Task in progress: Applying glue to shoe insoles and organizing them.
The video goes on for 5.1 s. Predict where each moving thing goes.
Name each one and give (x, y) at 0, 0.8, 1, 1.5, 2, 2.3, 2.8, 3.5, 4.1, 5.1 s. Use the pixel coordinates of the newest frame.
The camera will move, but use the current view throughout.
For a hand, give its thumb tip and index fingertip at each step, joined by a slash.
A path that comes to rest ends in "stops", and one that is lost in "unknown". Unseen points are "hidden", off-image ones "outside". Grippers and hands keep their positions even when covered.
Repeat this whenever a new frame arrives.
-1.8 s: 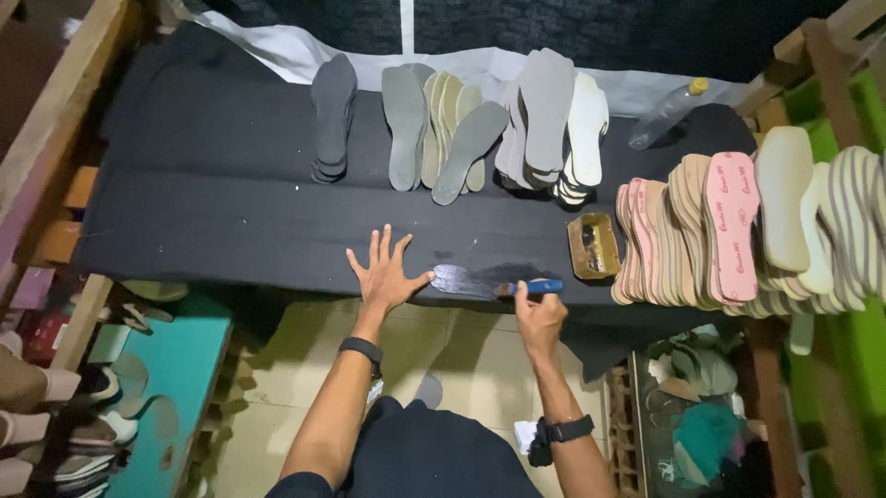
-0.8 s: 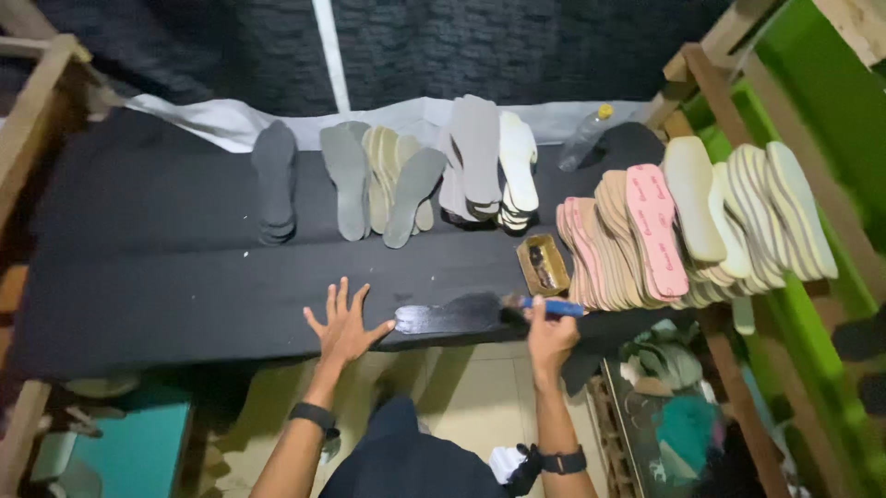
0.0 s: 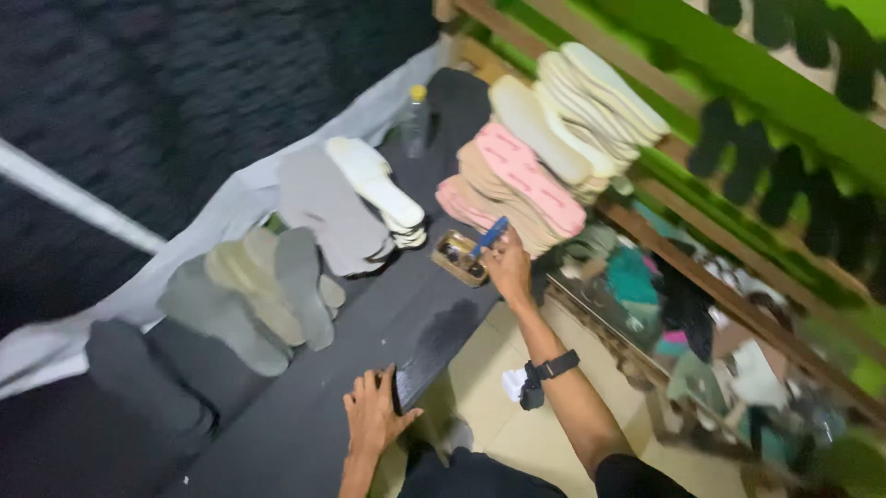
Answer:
black insole: (432, 354) (484, 359) (550, 360) (704, 340) (733, 177) (712, 141) (699, 115) (690, 104) (684, 106) (715, 115)
left hand: (421, 417)/(393, 368) (466, 405)/(451, 361) (530, 403)/(516, 355) (711, 404)/(691, 345) (703, 230)/(689, 204) (685, 176)/(686, 166) (693, 136)/(688, 123) (674, 151)/(655, 142) (650, 170)/(635, 149) (632, 256)/(626, 256)
right hand: (484, 249)/(506, 220) (557, 377)/(558, 366) (584, 389)/(579, 380) (715, 355)/(710, 331) (738, 203)/(744, 187) (732, 148)/(736, 139) (695, 138)/(711, 118) (707, 117)/(706, 111) (678, 134)/(678, 122) (718, 238)/(716, 234)

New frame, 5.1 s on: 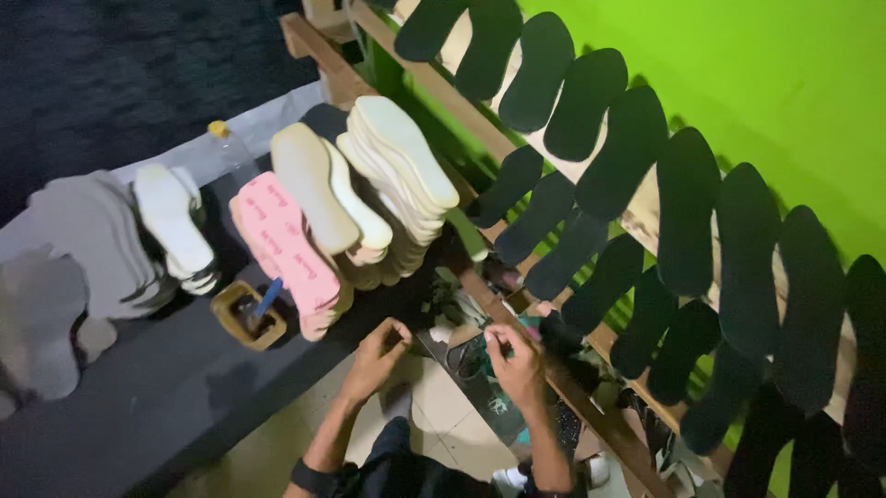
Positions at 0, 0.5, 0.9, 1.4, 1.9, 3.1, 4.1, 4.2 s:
dark gray insole: hidden outside outside outside outside outside (59, 441) (111, 429)
left hand: (409, 342)/(406, 340) (366, 434)/(363, 433) outside outside outside outside (52, 473)/(60, 448) (80, 470)/(87, 443)
right hand: (488, 335)/(492, 329) (476, 421)/(479, 415) (330, 457)/(332, 449) outside/(120, 489) outside outside outside/(49, 468) outside/(105, 459)

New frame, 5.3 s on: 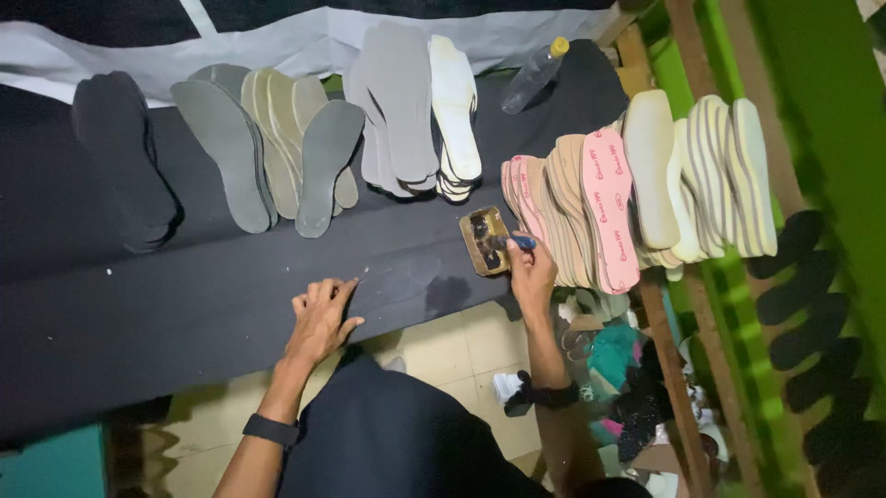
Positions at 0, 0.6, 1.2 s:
blue-handled glue brush: (512, 242) (528, 255) (537, 253)
left hand: (365, 322)/(354, 280) (352, 333)/(334, 296) (354, 340)/(332, 305)
right hand: (511, 243)/(515, 238) (521, 257)/(529, 250) (535, 259)/(540, 249)

